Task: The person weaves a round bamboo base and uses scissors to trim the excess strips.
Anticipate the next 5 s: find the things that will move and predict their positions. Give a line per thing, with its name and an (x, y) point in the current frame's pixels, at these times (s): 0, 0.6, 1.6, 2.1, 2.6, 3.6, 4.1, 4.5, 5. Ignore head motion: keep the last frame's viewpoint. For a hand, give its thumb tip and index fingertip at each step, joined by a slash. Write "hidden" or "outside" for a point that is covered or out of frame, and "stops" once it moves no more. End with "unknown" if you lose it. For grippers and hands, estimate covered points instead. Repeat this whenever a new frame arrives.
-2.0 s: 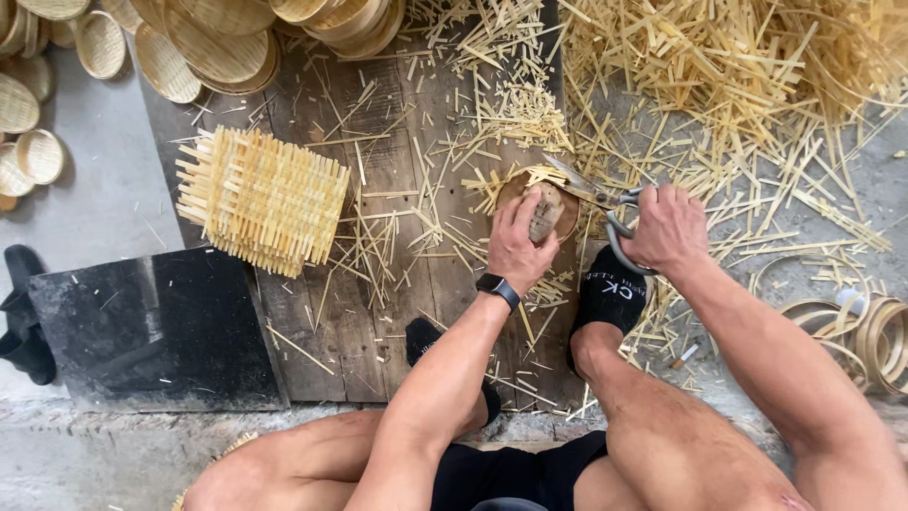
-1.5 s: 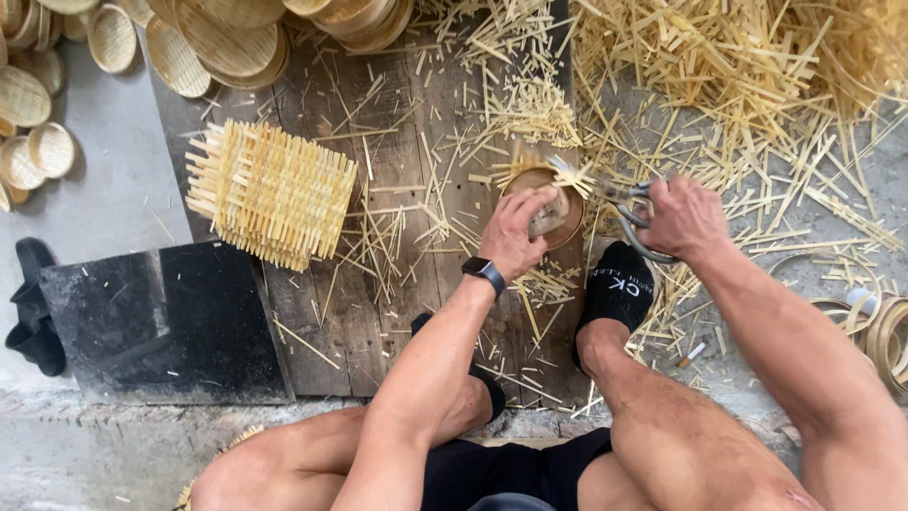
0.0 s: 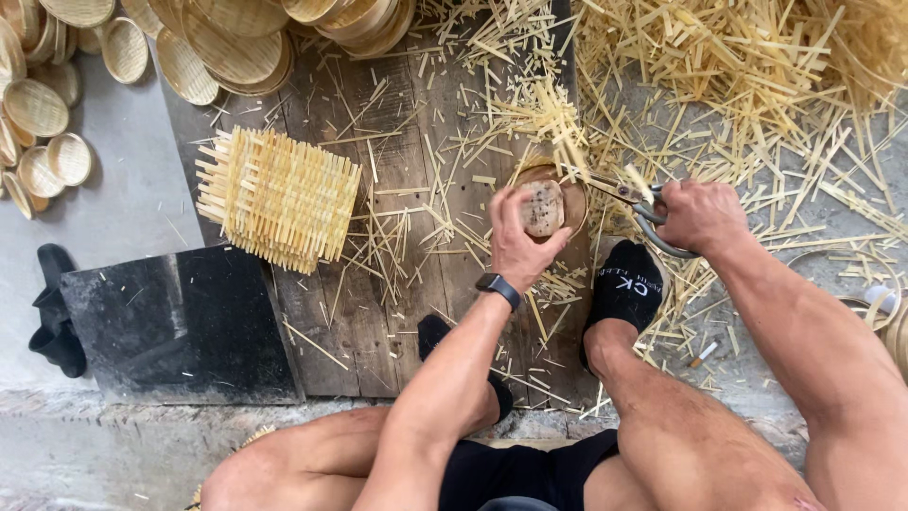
large metal scissors: (636, 203) (634, 197) (661, 176) (685, 167) stops
round wooden mold with handle: (546, 206) (552, 208) (555, 218) (567, 236) (555, 226) (575, 209) (573, 218) (574, 232) (580, 253)
round woven bamboo tray: (546, 203) (551, 208) (552, 215) (569, 209) (556, 226) (558, 186) (558, 193) (516, 204) outside
left hand: (564, 233)/(543, 199) (554, 229)/(539, 184) (535, 237)/(561, 197) (549, 198)/(551, 186) (529, 188)/(531, 180) (547, 197)/(547, 184) (552, 185)/(555, 176) (484, 164)/(491, 191) outside
right hand: (656, 213)/(673, 205) (646, 215)/(681, 195) (668, 203)/(705, 204) (593, 214)/(594, 202) (591, 210)/(591, 208) (559, 229)/(584, 214) (554, 234)/(564, 227) (579, 249)/(574, 234) (598, 259)/(578, 250)

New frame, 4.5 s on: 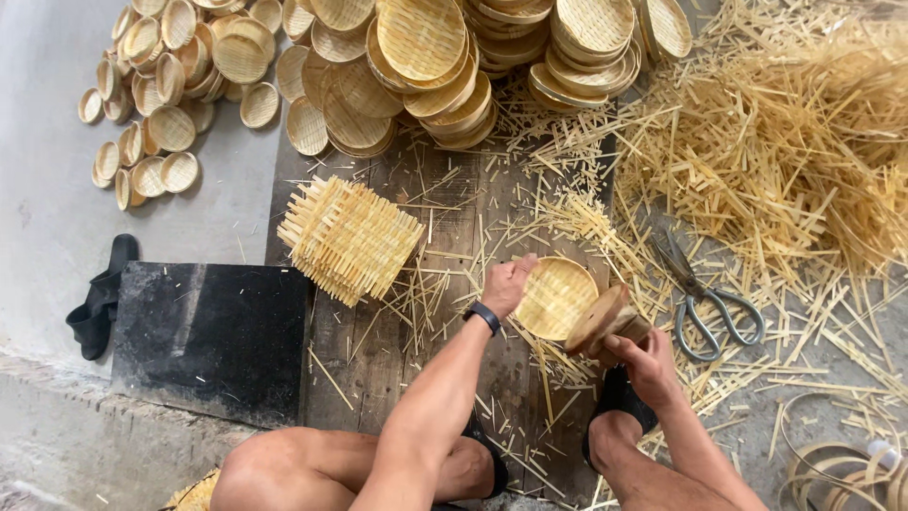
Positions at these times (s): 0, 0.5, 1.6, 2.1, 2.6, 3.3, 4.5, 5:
round wooden mold with handle: (607, 325) (607, 351) (572, 303) (557, 294) hidden hidden hidden hidden
round woven bamboo tray: (555, 297) (433, 51) hidden hidden hidden hidden hidden hidden
woven bamboo mat: hidden hidden (359, 235) (457, 208) (572, 294) stops
left hand: (535, 256)/(535, 281) (384, 84)/(422, 92) (428, 266)/(394, 230) (454, 281)/(468, 255) (538, 301)/(516, 279) (503, 278)/(467, 260) (597, 307)/(613, 327) (580, 286)/(596, 333)
right hand: (609, 341)/(605, 331) (622, 360)/(603, 350) (598, 321)/(593, 305) (640, 301)/(622, 295) (596, 309)/(607, 305) (747, 391)/(782, 384) (612, 348)/(615, 331) (597, 334)/(601, 326)

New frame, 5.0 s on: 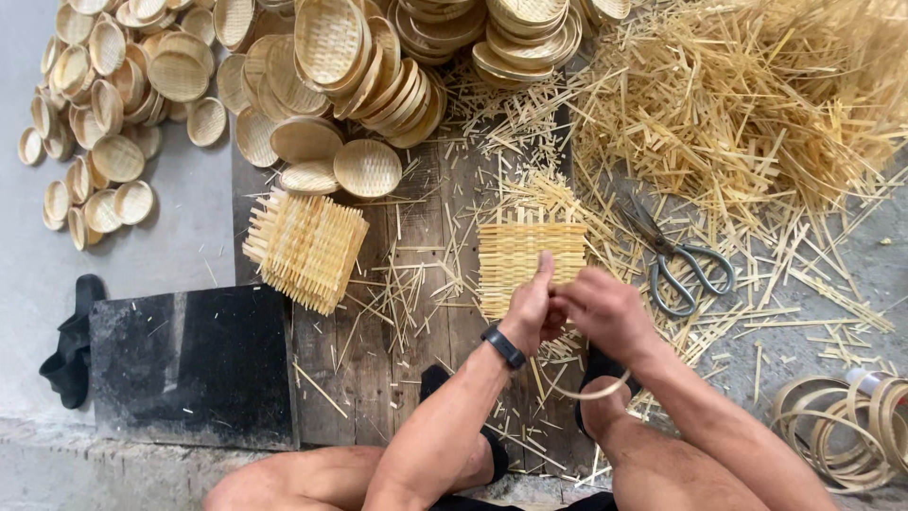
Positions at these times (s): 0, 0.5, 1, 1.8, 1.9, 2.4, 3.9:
woven bamboo mat: (531, 261) (531, 261) (531, 261) (538, 267) (538, 268) (538, 261) (555, 271)
bamboo rim hoop: (582, 351) (560, 299) (564, 305) (537, 272) (539, 272) (538, 268) (554, 274)
left hand: (544, 254)/(564, 298) (529, 247)/(532, 266) (534, 246)/(535, 264) (502, 269)/(498, 259) (503, 267)/(498, 259) (503, 266)/(497, 260) (547, 239)/(551, 229)
right hand: (565, 297)/(567, 289) (606, 258)/(596, 281) (597, 265)/(598, 289) (574, 268)/(581, 263) (576, 266)/(583, 261) (579, 257)/(579, 255) (538, 307)/(538, 322)

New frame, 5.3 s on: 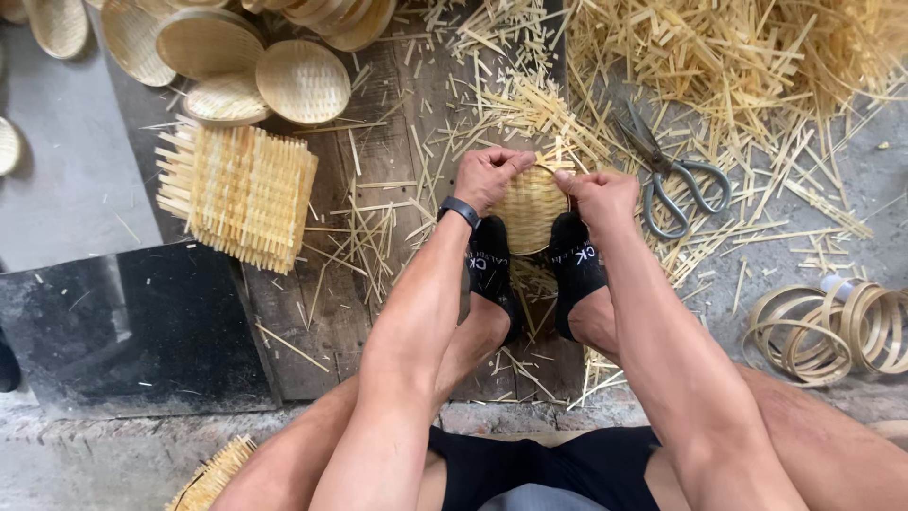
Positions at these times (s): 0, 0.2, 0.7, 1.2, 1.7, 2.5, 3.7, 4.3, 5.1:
large metal scissors: (668, 173) (668, 173) (668, 173) (668, 173) (668, 173) (647, 213) (617, 193) (631, 203) (622, 198)
round wooden mold with handle: hidden hidden hidden hidden (525, 210) (545, 190) (554, 200) stops
woven bamboo mat: (532, 203) (527, 205) (518, 208) (532, 212) (525, 212) (537, 185) (549, 194) stops
left hand: (532, 158)/(527, 157) (528, 155)/(511, 147) (485, 188)/(481, 191) (514, 195)/(487, 154) (498, 248)/(507, 245) (563, 216)/(561, 180) (544, 224)/(568, 203) (543, 226)/(557, 184) (565, 225)/(572, 193)
right hand: (562, 173)/(577, 184) (529, 144)/(532, 150) (497, 159)/(525, 168) (579, 128)/(584, 140) (702, 228)/(717, 210) (640, 240)/(679, 230) (635, 204)/(659, 192) (650, 216)/(668, 204) (635, 214)/(660, 187)

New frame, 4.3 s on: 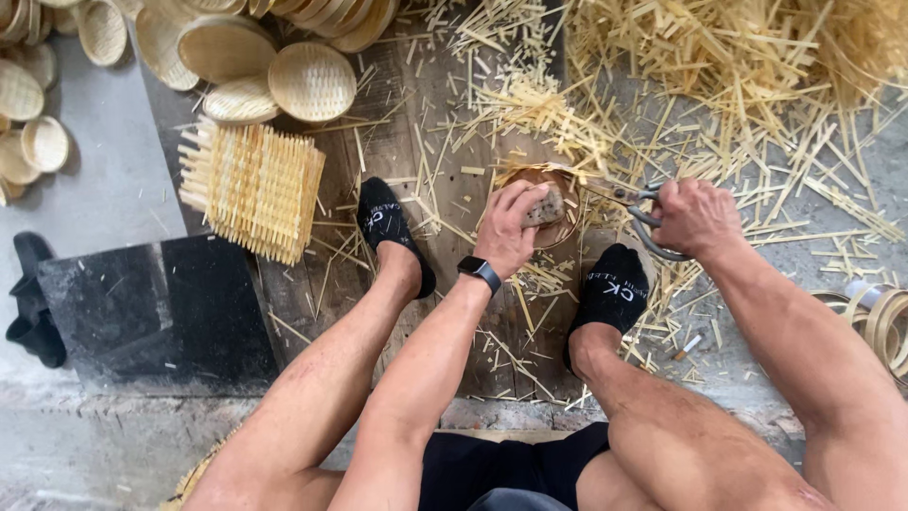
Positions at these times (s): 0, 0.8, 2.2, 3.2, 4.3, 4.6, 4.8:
large metal scissors: (630, 203) (619, 199) (611, 195) (639, 219) (679, 171) stops
round wooden mold with handle: (543, 204) (541, 201) (541, 207) (531, 196) (539, 236) (532, 229) (522, 209)
woven bamboo mat: (541, 202) (541, 197) (538, 205) (531, 195) (540, 216) (532, 225) (524, 212)
left hand: (530, 227)/(542, 187) (552, 227)/(557, 196) (533, 232)/(549, 185) (533, 194)/(496, 153) (516, 225)/(520, 193) (501, 210)/(504, 202) (489, 218)/(497, 213)
right hand: (652, 217)/(674, 204) (634, 214)/(663, 187) (625, 212)/(663, 193) (630, 236)/(649, 222) (586, 229)/(582, 218) (571, 227)/(573, 227) (562, 226)/(561, 228)

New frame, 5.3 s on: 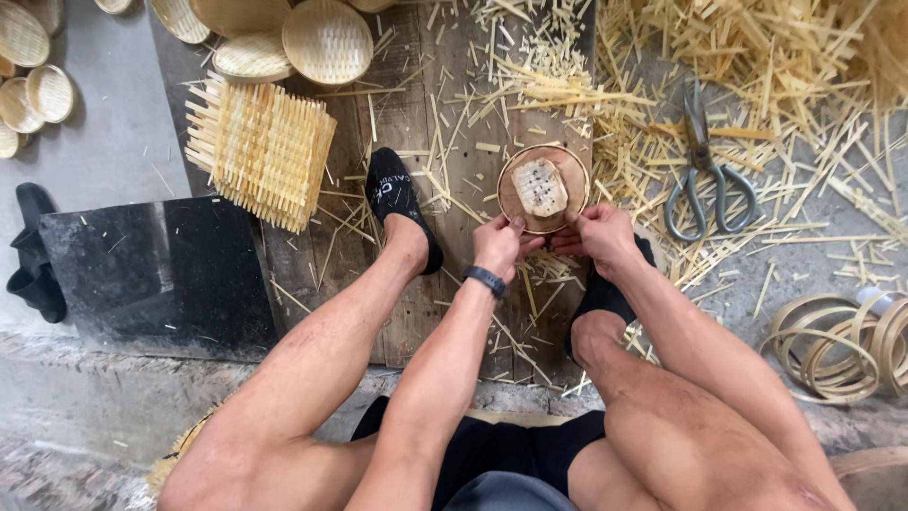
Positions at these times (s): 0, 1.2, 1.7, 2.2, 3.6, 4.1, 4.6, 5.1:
round wooden mold with handle: (542, 189) (591, 218) (556, 217) (532, 198) (537, 195) (537, 195) (537, 195) hidden
woven bamboo mat: (543, 189) outside hidden hidden hidden hidden hidden hidden
woven bamboo mat: hidden hidden hidden (248, 160) (295, 146) (237, 136) (419, 132) (551, 182)
left hand: (519, 217)/(524, 210) (276, 16)/(332, 4) (536, 201)/(534, 204) (328, 157)/(294, 126) (296, 185)/(275, 186) (185, 156)/(196, 167) (336, 143)/(341, 139) (508, 192)/(488, 173)
right hand: (571, 211)/(572, 221) (603, 228)/(601, 213) (592, 207)/(577, 201) (578, 215)/(568, 211) (590, 216)/(582, 218) (590, 216)/(581, 218) (607, 192)/(596, 187) (591, 193)/(603, 179)

